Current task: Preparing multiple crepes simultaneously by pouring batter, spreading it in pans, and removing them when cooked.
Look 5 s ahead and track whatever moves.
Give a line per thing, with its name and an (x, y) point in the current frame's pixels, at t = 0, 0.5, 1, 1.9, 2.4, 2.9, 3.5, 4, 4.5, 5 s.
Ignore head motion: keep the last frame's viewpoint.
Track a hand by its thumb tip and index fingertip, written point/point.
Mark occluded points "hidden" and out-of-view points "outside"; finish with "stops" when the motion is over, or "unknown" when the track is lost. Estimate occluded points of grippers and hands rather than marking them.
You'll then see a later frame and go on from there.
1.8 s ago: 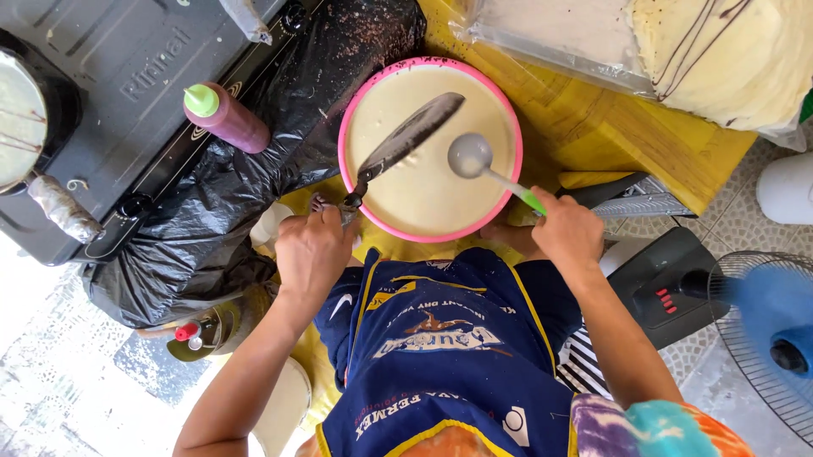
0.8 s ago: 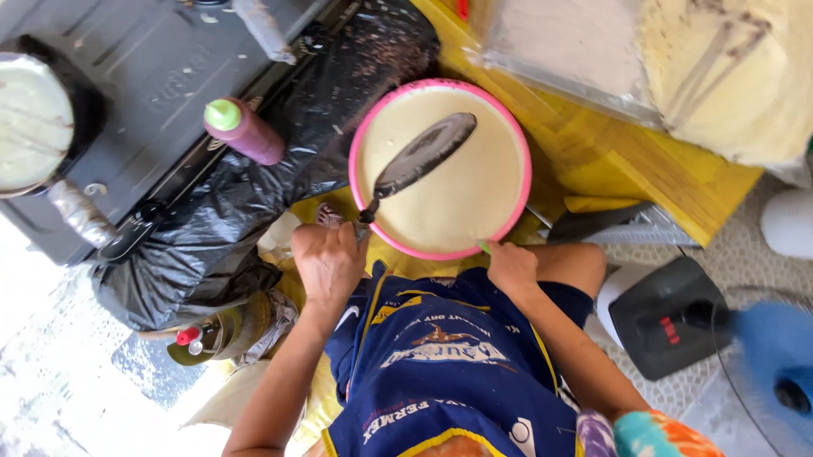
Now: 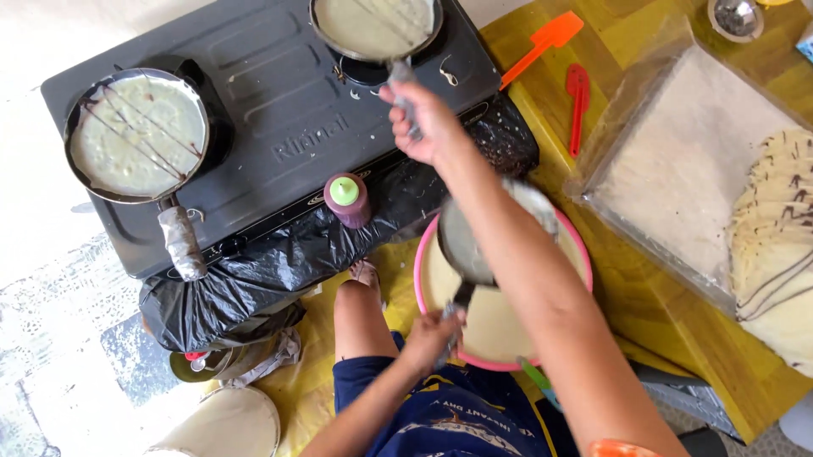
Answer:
small black frying pan with wrapped handle: (489, 235) (403, 19) (414, 141) stops
small black frying pan with wrapped handle: (376, 19) (671, 124) outside (685, 195) (165, 278) (389, 286) (510, 317) (168, 285) (352, 261) (465, 285)
ladle with green handle: (533, 376) (533, 376) (533, 376) (533, 376) (533, 376) (533, 376) (533, 376) (544, 366) (555, 355) (568, 343)
squeeze bottle of chocolate sauce with green cap: (348, 201) (348, 201) (348, 201) (348, 201) (348, 201) (490, 328) (601, 401) (374, 194) (350, 180) (350, 180)
left hand: (463, 314)/(460, 328) (407, 87)/(412, 110) (454, 264)/(463, 300) (597, 372)/(585, 313) (263, 404)/(262, 438) (385, 393)/(367, 409) (469, 404)/(447, 416) (270, 398)/(277, 411) (357, 390)/(349, 404) (426, 366)/(406, 388)
right hand: (390, 84)/(382, 95) (686, 285)/(652, 249) (729, 405)/(740, 414) (618, 358)/(618, 341) (353, 241)/(398, 181) (451, 359)/(467, 291) (562, 417)/(584, 359) (356, 225)/(389, 180) (489, 315)/(506, 292) (580, 347)/(579, 345)

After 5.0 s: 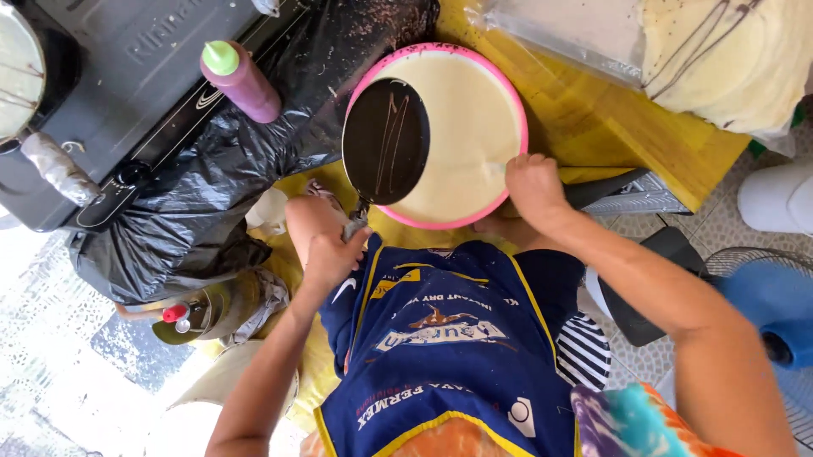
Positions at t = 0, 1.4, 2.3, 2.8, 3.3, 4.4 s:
small black frying pan with wrapped handle: (385, 141) (383, 102) (474, 133) (486, 125) (486, 127) (438, 113)
ladle with green handle: (504, 170) (463, 80) (509, 124) (539, 91) (505, 108) (494, 193)
left hand: (375, 234)/(364, 261) (387, 202)/(396, 221) (434, 205)/(419, 223) (455, 238)/(448, 249) (443, 240)/(436, 251) (381, 194)/(358, 200)
right hand: (524, 178)/(523, 178) (546, 137)/(533, 105) (561, 185)/(565, 155) (610, 172)/(608, 138) (583, 177)/(581, 146) (522, 216)/(512, 202)

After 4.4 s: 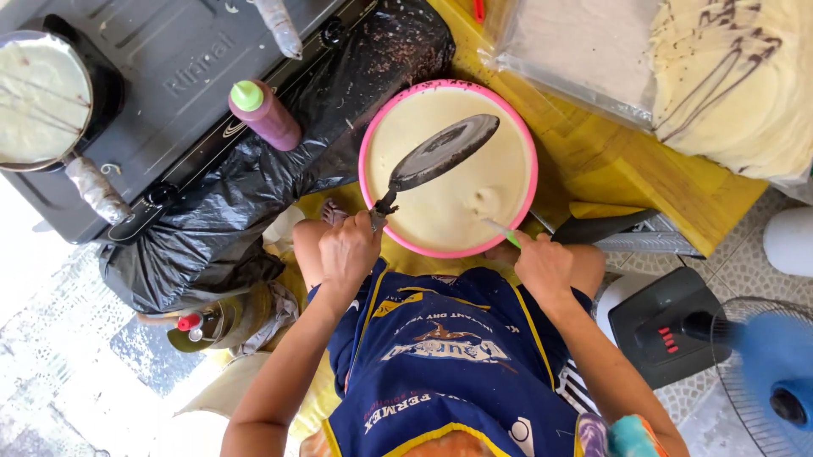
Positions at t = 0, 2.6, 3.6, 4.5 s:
small black frying pan with wrapped handle: (442, 152) hidden (54, 104) (54, 104)
small black frying pan with wrapped handle: (36, 99) outside (181, 214) (429, 187)
ladle with green handle: (498, 226) (501, 249) stops
squeeze bottle of chocolate sauce with green cap: (266, 116) (266, 116) (281, 112) (537, 243)
right hand: (524, 251)/(516, 236) (761, 29)/outside (261, 120)/(292, 84) (495, 245)/(507, 195)

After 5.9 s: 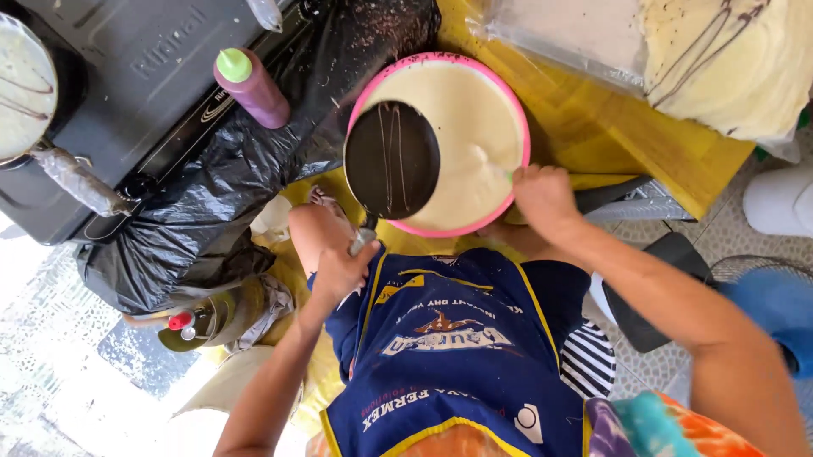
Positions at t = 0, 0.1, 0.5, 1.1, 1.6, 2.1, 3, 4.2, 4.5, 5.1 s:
small black frying pan with wrapped handle: (264, 13) (264, 13) (264, 13) (264, 13) (264, 13) (264, 13) (264, 13) (264, 13) (264, 13) outside
small black frying pan with wrapped handle: (391, 159) (387, 147) (397, 120) (378, 110) (416, 89) (467, 158) (481, 139) (428, 132) (426, 125) (401, 65)
ladle with green handle: (500, 171) (514, 153) (520, 155) (479, 110) (489, 147) (506, 151) (517, 129) (492, 214) (490, 221) (501, 227)
left hand: (379, 245)/(364, 274) (377, 238)/(357, 261) (371, 204)/(342, 220) (366, 186)/(366, 212) (418, 202)/(421, 219) (439, 214)/(425, 233) (438, 232)/(431, 248) (377, 201)/(350, 205) (375, 200)/(349, 202) (387, 156)/(387, 179)
right hand: (528, 187)/(525, 183) (554, 176)/(552, 172) (579, 187)/(581, 167) (550, 166)/(542, 137) (570, 203)/(561, 178) (555, 206)/(560, 176) (563, 196)/(572, 166) (516, 233)/(512, 216) (494, 231)/(499, 226) outside

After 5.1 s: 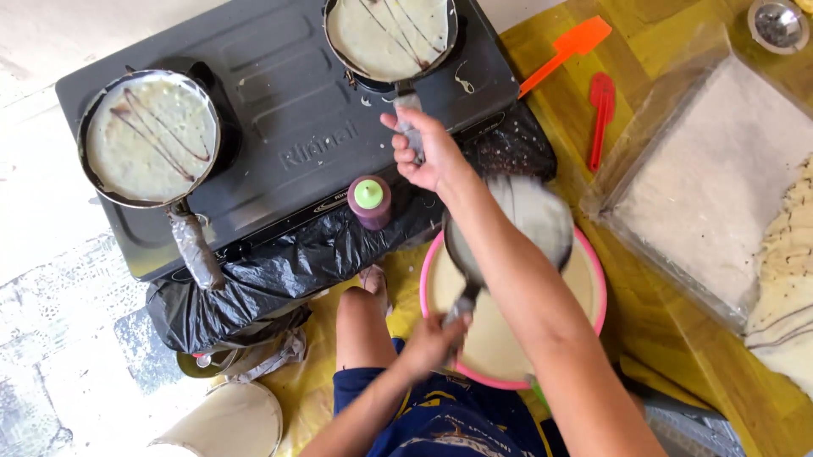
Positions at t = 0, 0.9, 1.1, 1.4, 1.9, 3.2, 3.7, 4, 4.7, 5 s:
small black frying pan with wrapped handle: (389, 28) outside outside outside (529, 145) (552, 362) (392, 252) (138, 304) (457, 296) (479, 299)
small black frying pan with wrapped handle: (511, 231) (448, 210) stops
ladle with green handle: (537, 387) (537, 387) (537, 387) (537, 387) (537, 387) (537, 387) (537, 387) (537, 387) (546, 358) (597, 338)
squeeze bottle of chocolate sauce with green cap: (370, 202) (370, 202) (370, 202) (370, 202) (370, 202) outside (535, 282) (376, 198) stops
left hand: (469, 316)/(460, 335) (431, 187)/(456, 219) (435, 277)/(457, 321) (443, 296)/(456, 338) (562, 337)/(533, 280) (490, 423)/(474, 435) (381, 384)/(372, 398) (262, 411)/(265, 409) (409, 381)/(390, 395) (423, 368)/(394, 372)
right hand: (409, 101)/(388, 118) outside outside outside (550, 289)/(528, 276) (580, 452)/(603, 398) (507, 294)/(547, 250) (354, 226)/(391, 184) (558, 372)/(559, 377) (630, 371)/(632, 370)

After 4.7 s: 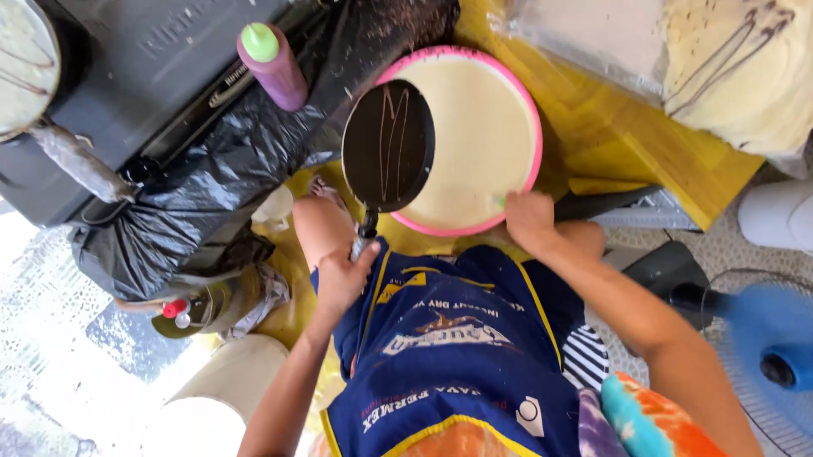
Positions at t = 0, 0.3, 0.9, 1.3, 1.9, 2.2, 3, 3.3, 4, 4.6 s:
small black frying pan with wrapped handle: (387, 145) (407, 138) (424, 120) (396, 102) (460, 92) (482, 146) (525, 130) (518, 140) (449, 131) (459, 137)
ladle with green handle: (500, 201) (534, 151) (513, 149) (511, 98) (514, 149) (533, 139) (588, 129) (581, 119) (546, 173) (518, 215)
left hand: (373, 247)/(360, 268) (382, 232)/(357, 247) (390, 189)/(383, 209) (376, 179)/(380, 206) (441, 198)/(442, 218) (446, 197)/(432, 221) (468, 243)/(461, 252) (459, 243)/(454, 259) (388, 221)/(360, 223) (399, 209)/(369, 210)
right hand: (514, 209)/(516, 215) (568, 169)/(569, 167) (574, 189)/(567, 157) (571, 157)/(564, 123) (592, 205)/(578, 176) (579, 201)/(583, 166) (645, 206)/(642, 171) (623, 198)/(628, 165) (582, 213)/(580, 188) (543, 236)/(534, 220)

